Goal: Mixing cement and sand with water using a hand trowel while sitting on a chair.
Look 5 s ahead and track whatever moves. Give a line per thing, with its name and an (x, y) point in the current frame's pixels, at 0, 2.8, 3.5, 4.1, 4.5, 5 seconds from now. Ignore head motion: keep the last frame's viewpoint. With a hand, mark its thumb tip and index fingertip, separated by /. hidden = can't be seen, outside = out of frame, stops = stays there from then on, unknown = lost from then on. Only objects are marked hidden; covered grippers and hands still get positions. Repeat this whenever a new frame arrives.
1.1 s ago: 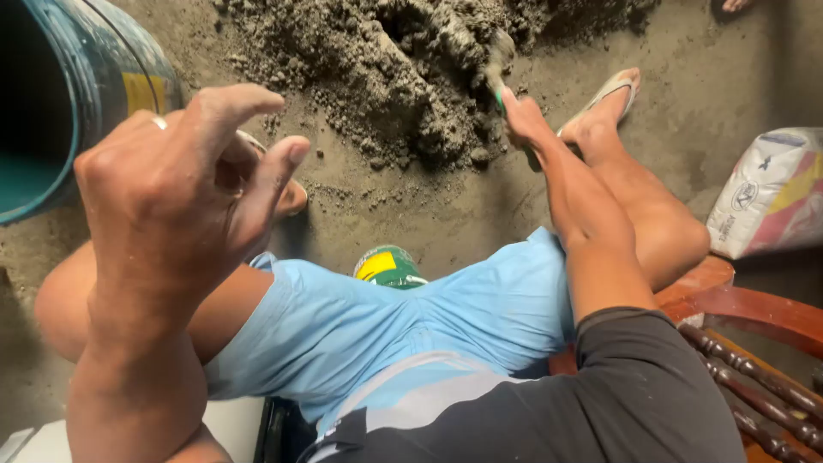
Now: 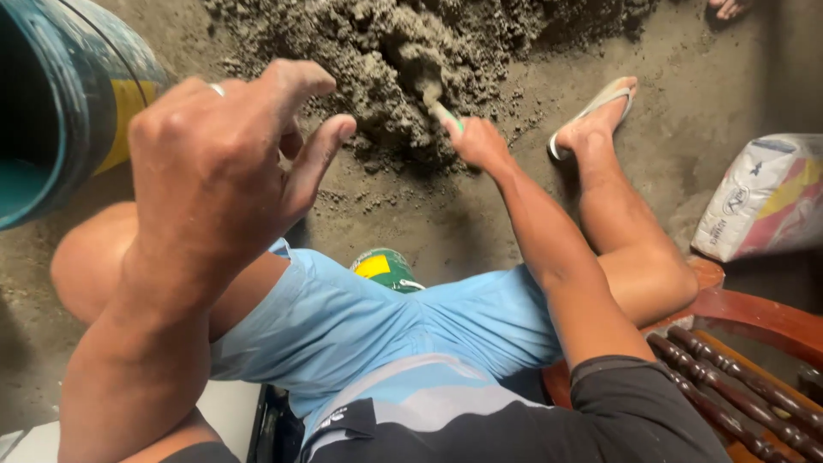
hand trowel with green handle: (432, 98) (411, 140) (428, 129) (461, 130) (469, 127) (483, 133)
large teal bucket with yellow label: (67, 105) (4, 121) (156, 88) (251, 102) (270, 109) (287, 114)
left hand: (349, 113)/(317, 91) outside outside (180, 22)/(75, 15) (219, 25)/outside (225, 27)/(159, 1)
right hand: (443, 120)/(459, 146) (432, 189)/(437, 176) (447, 182)/(455, 178) (460, 161)/(471, 176) (467, 163)/(477, 177) (478, 165)/(485, 179)

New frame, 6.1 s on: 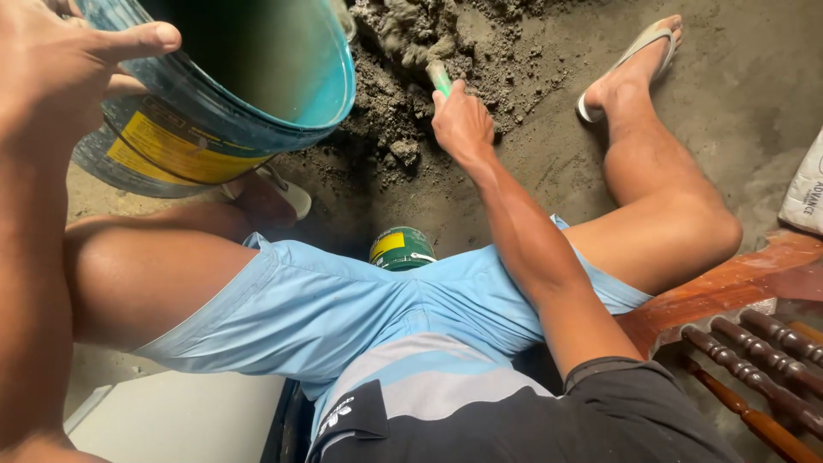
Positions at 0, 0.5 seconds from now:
hand trowel with green handle: (435, 68) (486, 93)
left hand: (173, 27)/(76, 26) (180, 70)/(114, 68)
right hand: (438, 97)/(447, 102) (486, 120)/(491, 133)

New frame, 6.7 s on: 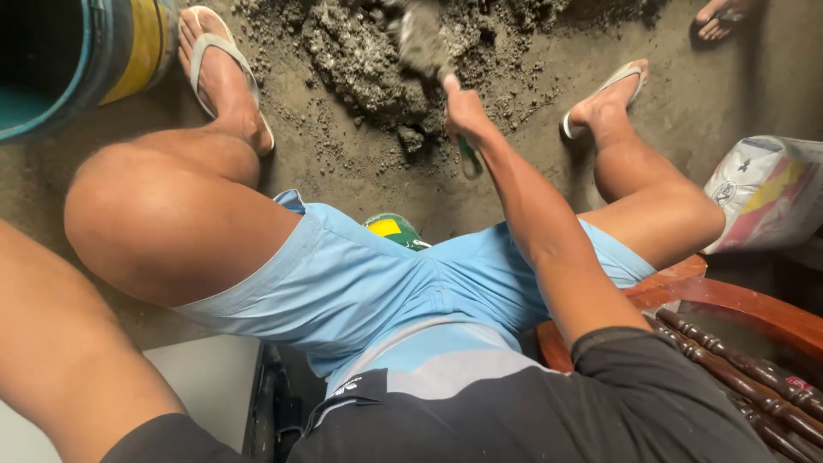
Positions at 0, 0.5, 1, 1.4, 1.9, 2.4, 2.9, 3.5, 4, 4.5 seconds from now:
hand trowel with green handle: (437, 64) (535, 126) (467, 55) (473, 91) (511, 99) (494, 106) (492, 108) (539, 160) (472, 96) outside
right hand: (445, 83)/(441, 118) (534, 150)/(549, 164) (470, 76)/(479, 88) (503, 121)/(497, 124) (507, 142)/(523, 123) (498, 143)/(505, 145) (506, 160)/(505, 157) (529, 199)/(538, 207) (501, 141)/(509, 141) (531, 29)/(542, 22)

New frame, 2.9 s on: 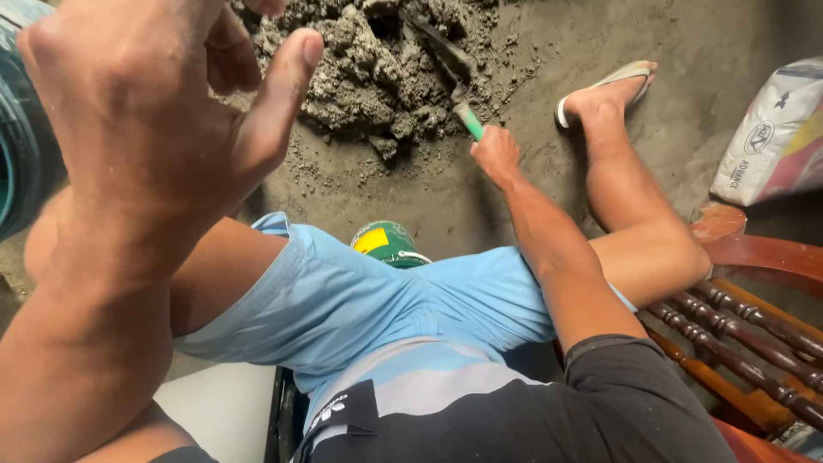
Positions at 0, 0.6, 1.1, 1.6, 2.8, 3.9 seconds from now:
hand trowel with green handle: (460, 95) (526, 139) (429, 92) outside (403, 78) (419, 63)
left hand: (306, 29)/(235, 80) (299, 31)/(220, 80) (259, 40)/(211, 40) (203, 22)/(151, 24) (199, 42)/(143, 66) (141, 26)/(79, 83)
right hand: (483, 149)/(482, 146) (518, 183)/(531, 189) (466, 136)/(476, 133) (487, 1)/outside (422, 103)/(441, 136) (440, 93)/(463, 105)

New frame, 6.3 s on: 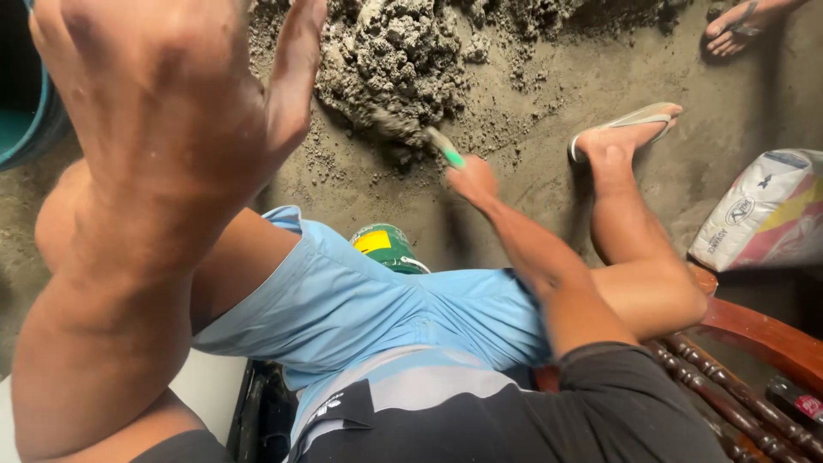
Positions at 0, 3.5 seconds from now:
hand trowel with green handle: (427, 134) (414, 113)
left hand: outside/(227, 27) (325, 39)/(243, 59)
right hand: (458, 178)/(464, 182) (444, 156)/(443, 156)

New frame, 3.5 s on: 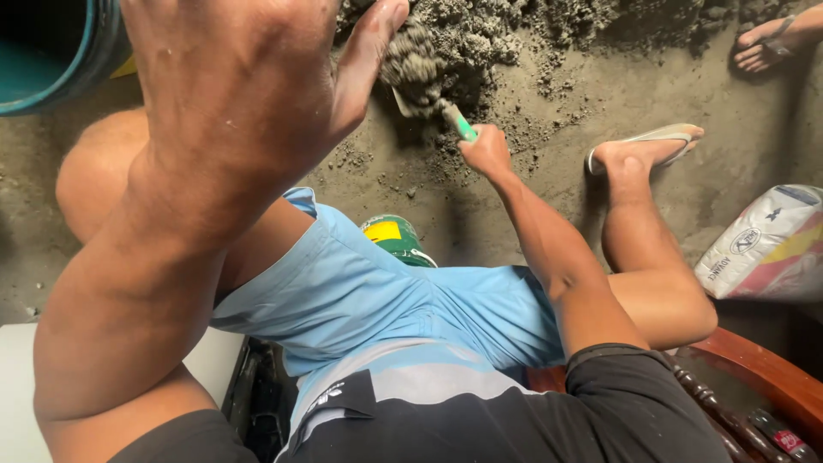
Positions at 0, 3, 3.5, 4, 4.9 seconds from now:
hand trowel with green handle: (441, 104) (553, 143) (531, 7) (504, 90) (509, 10)
right hand: (466, 151)/(465, 151) (549, 170)/(563, 185) (536, 44)/(555, 51) (542, 126)/(543, 127) (534, 33)/(528, 47)

